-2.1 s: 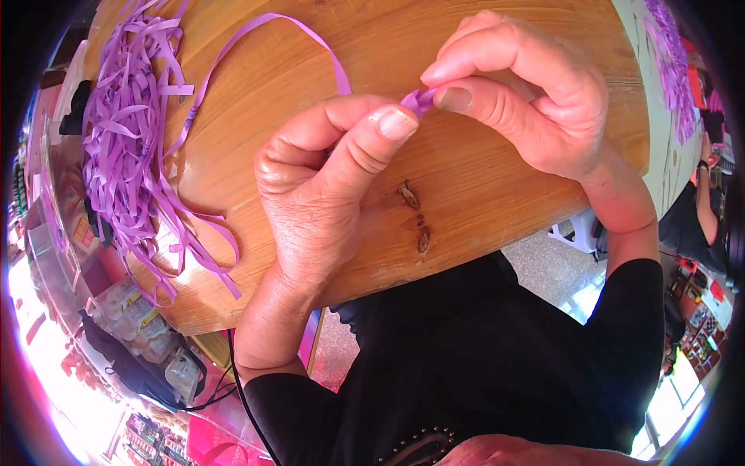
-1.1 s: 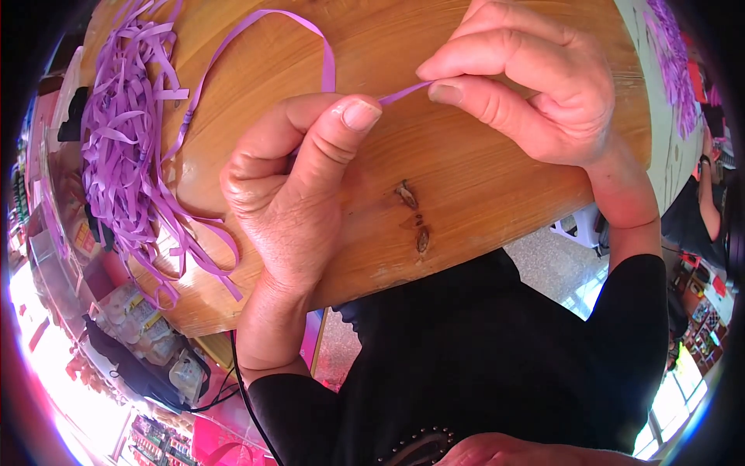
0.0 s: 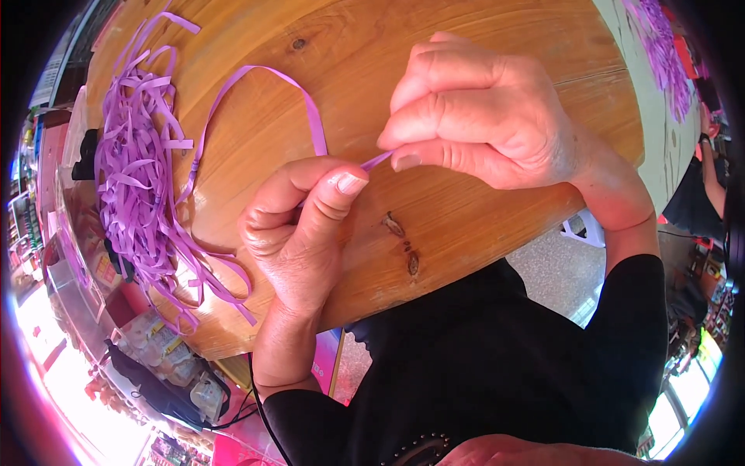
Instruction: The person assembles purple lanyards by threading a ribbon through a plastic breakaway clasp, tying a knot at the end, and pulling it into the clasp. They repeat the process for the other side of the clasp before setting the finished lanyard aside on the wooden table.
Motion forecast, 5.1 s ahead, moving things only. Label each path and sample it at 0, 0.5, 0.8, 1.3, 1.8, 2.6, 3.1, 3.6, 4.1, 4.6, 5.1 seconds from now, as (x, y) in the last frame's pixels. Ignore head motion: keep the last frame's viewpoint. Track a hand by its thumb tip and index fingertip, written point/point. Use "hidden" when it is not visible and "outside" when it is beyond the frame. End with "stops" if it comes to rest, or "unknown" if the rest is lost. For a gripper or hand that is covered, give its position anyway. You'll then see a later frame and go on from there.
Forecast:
purple ribbon lanyard with clasp: (274, 71) (270, 78) (258, 76) (239, 190) (312, 125) (280, 151) (334, 126) (292, 181) (271, 187) (442, 144) (274, 198)
left hand: (347, 172)/(345, 171) (326, 165)/(325, 166) (276, 184)/(283, 184) (86, 373)/(137, 366) (112, 239)/(115, 228) (378, 163)/(370, 146) (215, 198)/(200, 175) (426, 122)/(432, 113) (407, 133)/(413, 127) (403, 142)/(406, 122) (412, 135)/(402, 109)
right hand: (409, 165)/(397, 135) (410, 138)/(385, 105) (395, 147)/(356, 93) (363, 248)/(333, 240) (502, 62)/(478, 51) (450, 112)/(403, 87) (456, 92)/(429, 82) (475, 96)/(451, 76) (470, 146)/(439, 89) (506, 161)/(476, 157) (435, 134)/(405, 95)

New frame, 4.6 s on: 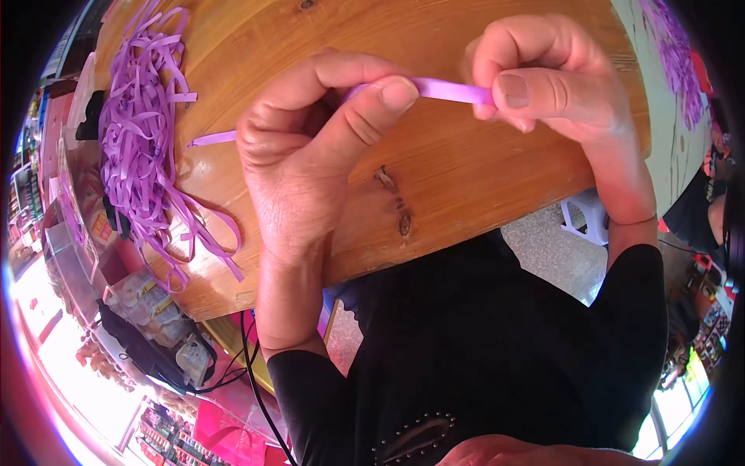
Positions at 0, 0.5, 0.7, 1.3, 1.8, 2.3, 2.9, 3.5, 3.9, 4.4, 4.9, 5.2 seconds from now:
purple ribbon lanyard with clasp: (436, 89) (268, 136) (269, 133) (267, 132) (270, 134) (270, 131) (272, 126) (276, 126) (267, 127) (271, 123) (334, 112) (349, 120)
left hand: (398, 85)/(402, 68) (408, 83)/(399, 57) (419, 82)/(408, 62) (404, 86)/(410, 76) (418, 86)/(415, 85) (421, 95)/(414, 78) (404, 95)/(406, 70) (439, 112)/(436, 84) (419, 104)/(416, 81) (417, 105)/(419, 94) (376, 90)/(374, 80) (393, 99)/(392, 90)
right hand: (500, 106)/(471, 104) (432, 85)/(403, 43) (434, 78)/(410, 50) (439, 90)/(408, 64) (447, 58)/(443, 19) (446, 75)/(445, 79) (440, 77)/(430, 56) (459, 95)/(454, 73) (471, 63)/(452, 29) (461, 98)/(451, 75) (474, 66)/(463, 14) (463, 92)/(441, 41)

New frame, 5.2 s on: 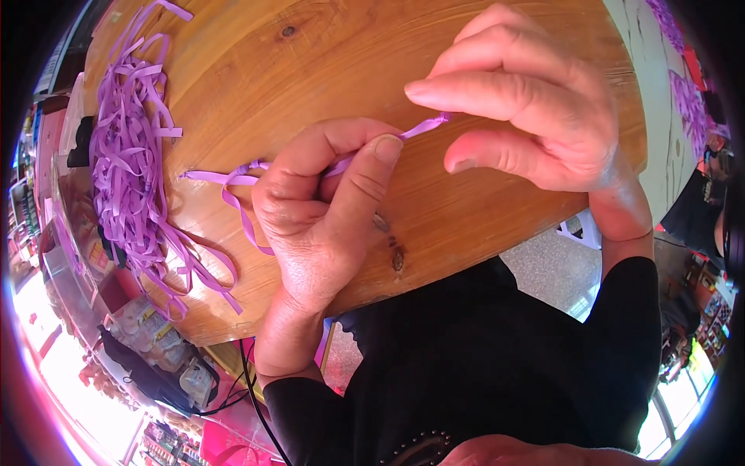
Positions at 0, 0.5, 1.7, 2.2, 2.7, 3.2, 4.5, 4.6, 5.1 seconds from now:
purple ribbon lanyard with clasp: (338, 165) (258, 180) (326, 182) (307, 150) (312, 163) (302, 137) (350, 208) (342, 224) (349, 244)
left hand: (382, 141)/(381, 131) (402, 143)/(399, 133) (299, 129)/(298, 113) (308, 161)/(304, 135) (216, 253)/(206, 256) (164, 308)/(155, 308) (194, 246)/(214, 221) (227, 248)/(235, 218) (337, 220)/(329, 201)
right hand: (456, 129)/(433, 79) (463, 119)/(462, 92) (340, 146)/(325, 119) (346, 151)/(309, 123) (546, 49)/(541, 33) (638, 13)/outside outside (435, 70)/(364, 28) (362, 228)/(304, 188)

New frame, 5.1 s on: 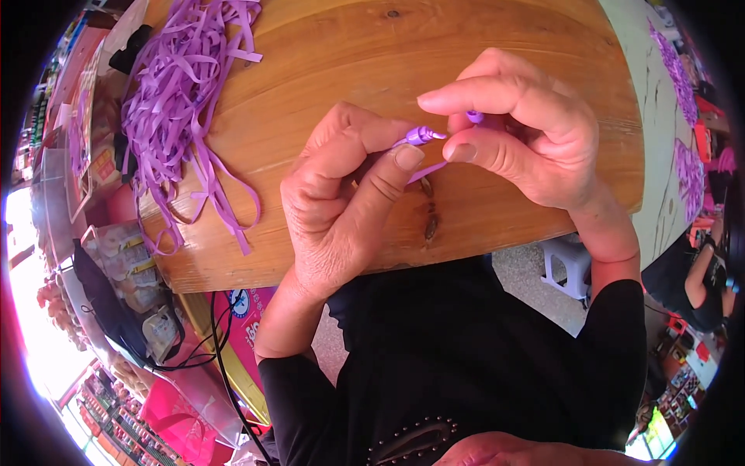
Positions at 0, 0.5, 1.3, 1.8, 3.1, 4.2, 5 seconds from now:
purple ribbon lanyard with clasp: (428, 169) (446, 144) (425, 171) (425, 172) (429, 170) (427, 169) (431, 164)
left hand: (416, 154)/(420, 132) (433, 154)/(446, 143) (424, 141)/(420, 115) (410, 140)/(405, 114) (415, 144)/(417, 130) stops
right hand: (446, 156)/(424, 103) (451, 158)/(439, 122) (444, 140)/(415, 98) (452, 123)/(434, 91) (451, 137)/(436, 115) stops

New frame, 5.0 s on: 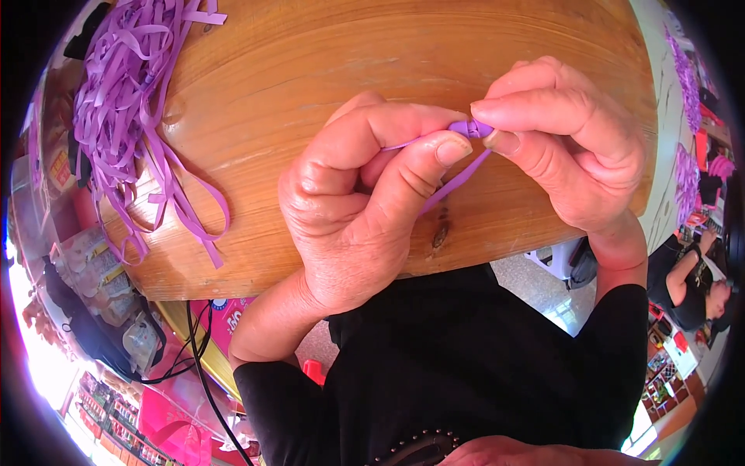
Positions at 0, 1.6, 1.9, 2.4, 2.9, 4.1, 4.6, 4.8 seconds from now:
purple ribbon lanyard with clasp: (462, 175) (498, 147) (499, 146) (488, 176) (485, 123) (498, 187) (542, 265) (482, 352)
left hand: (441, 150)/(445, 127) (479, 212)/(473, 188) (481, 218)/(474, 194) (461, 183)/(472, 166) (457, 148)/(457, 119) (471, 102)/(467, 44) (291, 175)/(352, 59) (431, 313)/(446, 207)
right hand: (491, 144)/(483, 117) (496, 209)/(506, 166) (498, 219)/(502, 178) (489, 183)/(501, 173) (484, 159)/(473, 92) (500, 82)/(483, 25) (568, 205)/(620, 148) (510, 316)/(491, 284)

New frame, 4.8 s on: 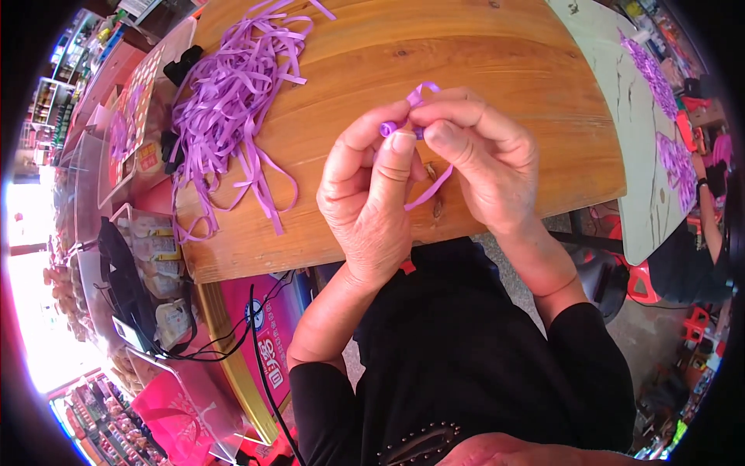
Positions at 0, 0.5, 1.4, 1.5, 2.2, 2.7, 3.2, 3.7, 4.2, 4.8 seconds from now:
purple ribbon lanyard with clasp: (438, 181) (420, 139) (430, 156) (430, 157) (432, 155) (431, 161) (434, 168) (450, 171) (443, 160) (444, 166)
left hand: (396, 130)/(393, 99) (306, 142)/(317, 116) (431, 180)/(427, 161) (429, 178)/(426, 165) (419, 161)/(425, 154) (432, 172)/(431, 158) (435, 177)/(433, 160) (438, 184)/(441, 162) (440, 165)/(438, 154) (431, 195)/(438, 175)
right hand: (430, 137)/(418, 127) (596, 64)/(568, 59) (442, 167)/(438, 134) (443, 169)/(439, 142) (443, 163)/(441, 138) (444, 165)/(440, 151) (444, 173)/(442, 156) (454, 181)/(455, 162) (452, 177)/(440, 135) (466, 191)/(455, 162)

